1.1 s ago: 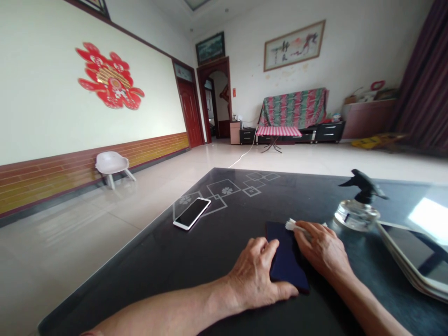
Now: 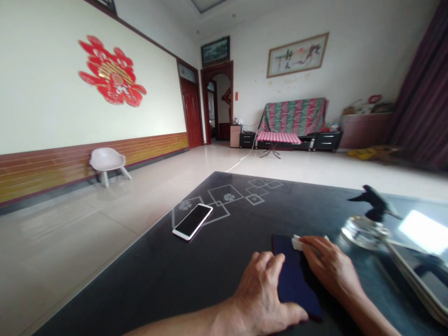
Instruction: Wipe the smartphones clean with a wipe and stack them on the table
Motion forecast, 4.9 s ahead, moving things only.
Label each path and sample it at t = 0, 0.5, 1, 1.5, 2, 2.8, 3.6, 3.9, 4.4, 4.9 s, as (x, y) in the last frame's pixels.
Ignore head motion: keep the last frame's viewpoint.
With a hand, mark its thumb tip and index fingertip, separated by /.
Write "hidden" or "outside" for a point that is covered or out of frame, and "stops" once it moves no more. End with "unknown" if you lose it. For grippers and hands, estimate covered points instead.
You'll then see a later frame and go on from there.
dark blue smartphone: (295, 274) (292, 272) (292, 270) (293, 271) (294, 274) (293, 247) (292, 263) (288, 258) (293, 261) (291, 255)
white wipe: (297, 243) (295, 240) (296, 243) (297, 244) (300, 239) (298, 222) (282, 231) (280, 252) (276, 229) (278, 261)
left hand: (310, 326)/(284, 255) (301, 320)/(278, 248) (274, 282)/(284, 249) (292, 311)/(283, 248) (292, 315)/(286, 248) (282, 279)/(286, 251) (284, 285)/(279, 280) (284, 286)/(277, 283) (284, 284)/(274, 282) (284, 287)/(278, 275)
right hand: (304, 243)/(297, 240) (304, 240)/(297, 242) (302, 242)/(294, 241) (303, 246)/(297, 243) (307, 238)/(301, 239) (305, 219)/(301, 222) (286, 230)/(281, 233) (285, 253)/(279, 254) (280, 227)/(276, 228) (284, 262)/(276, 261)

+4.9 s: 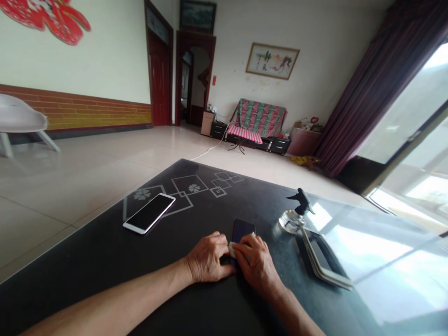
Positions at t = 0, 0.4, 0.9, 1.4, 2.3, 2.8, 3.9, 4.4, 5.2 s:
white wipe: (232, 249) (235, 244) (235, 224) (239, 262) (246, 239) (249, 252) (243, 241) (238, 224) (236, 230)
left hand: (234, 269)/(230, 260) (234, 272)/(230, 257) (233, 272)/(232, 254) (232, 272)/(235, 250) (232, 272)/(235, 251) (233, 272)/(236, 250) (232, 271)/(234, 254) stops
right hand: (237, 250)/(230, 249) (239, 245)/(234, 243) (239, 224)/(236, 224) (244, 263)/(238, 259) (250, 238)/(247, 238) (255, 253)/(249, 252) (247, 242)/(244, 246) (241, 222)/(238, 225) (239, 229)/(235, 231)

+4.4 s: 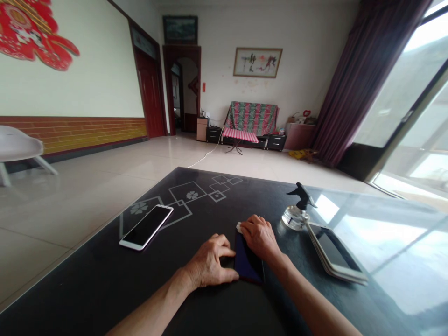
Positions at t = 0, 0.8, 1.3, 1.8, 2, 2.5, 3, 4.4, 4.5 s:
dark blue smartphone: (249, 255) (247, 252) (245, 250) (246, 246) (246, 243) (247, 245) (246, 249) stops
white wipe: (239, 228) (238, 234) (236, 244) (238, 270) (236, 262) (234, 272) (256, 273) (257, 259) (258, 254)
left hand: (238, 280)/(238, 261) (235, 278)/(237, 261) (234, 276)/(237, 260) (223, 258)/(234, 259) (225, 251)/(238, 251) (222, 252)/(240, 252) stops
right hand: (242, 225)/(240, 228) (241, 233)/(237, 235) (240, 244)/(237, 246) (243, 265)/(237, 268) (242, 261)/(235, 263) (241, 268)/(234, 272) (259, 269)/(252, 272) (261, 255)/(256, 260) (261, 249)/(256, 253)

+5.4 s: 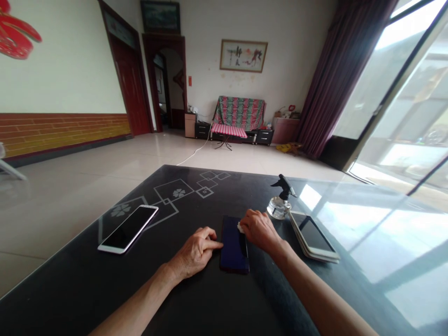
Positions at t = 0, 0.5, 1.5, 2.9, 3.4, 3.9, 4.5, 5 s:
white wipe: (241, 227) (237, 229) (234, 224) (231, 233) (232, 254) (230, 223) (231, 223) (223, 221)
right hand: (244, 224)/(243, 230) (239, 227)/(242, 235) (236, 221)/(234, 226) (233, 232)/(234, 239) (235, 250)/(237, 257) (233, 222)/(230, 226) (234, 222)/(229, 224) (227, 220)/(224, 222)

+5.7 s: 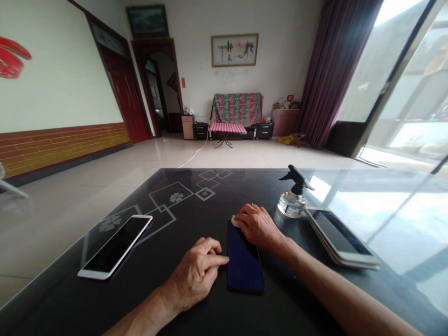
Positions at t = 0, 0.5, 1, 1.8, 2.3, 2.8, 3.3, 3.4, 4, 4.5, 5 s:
white wipe: (235, 221) (231, 228) (227, 234) (237, 227) (236, 231) (234, 239) (235, 258) (236, 254) (238, 261) (235, 258) (239, 236)
right hand: (238, 220)/(234, 222) (236, 227)/(232, 230) (234, 235)/(227, 235) (243, 225)/(238, 227) (242, 230)/(236, 232) (239, 239)/(233, 239) (241, 259)/(234, 261) (241, 252)/(235, 254) (241, 260)/(235, 264) (239, 258)/(234, 262) (243, 235)/(238, 238)

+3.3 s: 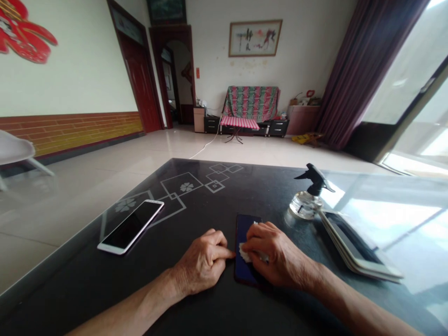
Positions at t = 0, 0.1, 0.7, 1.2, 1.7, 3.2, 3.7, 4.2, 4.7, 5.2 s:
white wipe: (244, 252) (245, 248) (247, 255) (244, 251) (248, 231) (242, 230) (241, 226) (251, 220) (237, 223) (255, 217)
right hand: (251, 253)/(243, 254) (251, 247)/(244, 248) (251, 255)/(244, 257) (248, 252)/(243, 256) (253, 231)/(247, 233) (248, 230)/(242, 232) (249, 233)/(240, 228) (261, 224)/(251, 223) (246, 225)/(233, 221) (259, 218)/(258, 226)

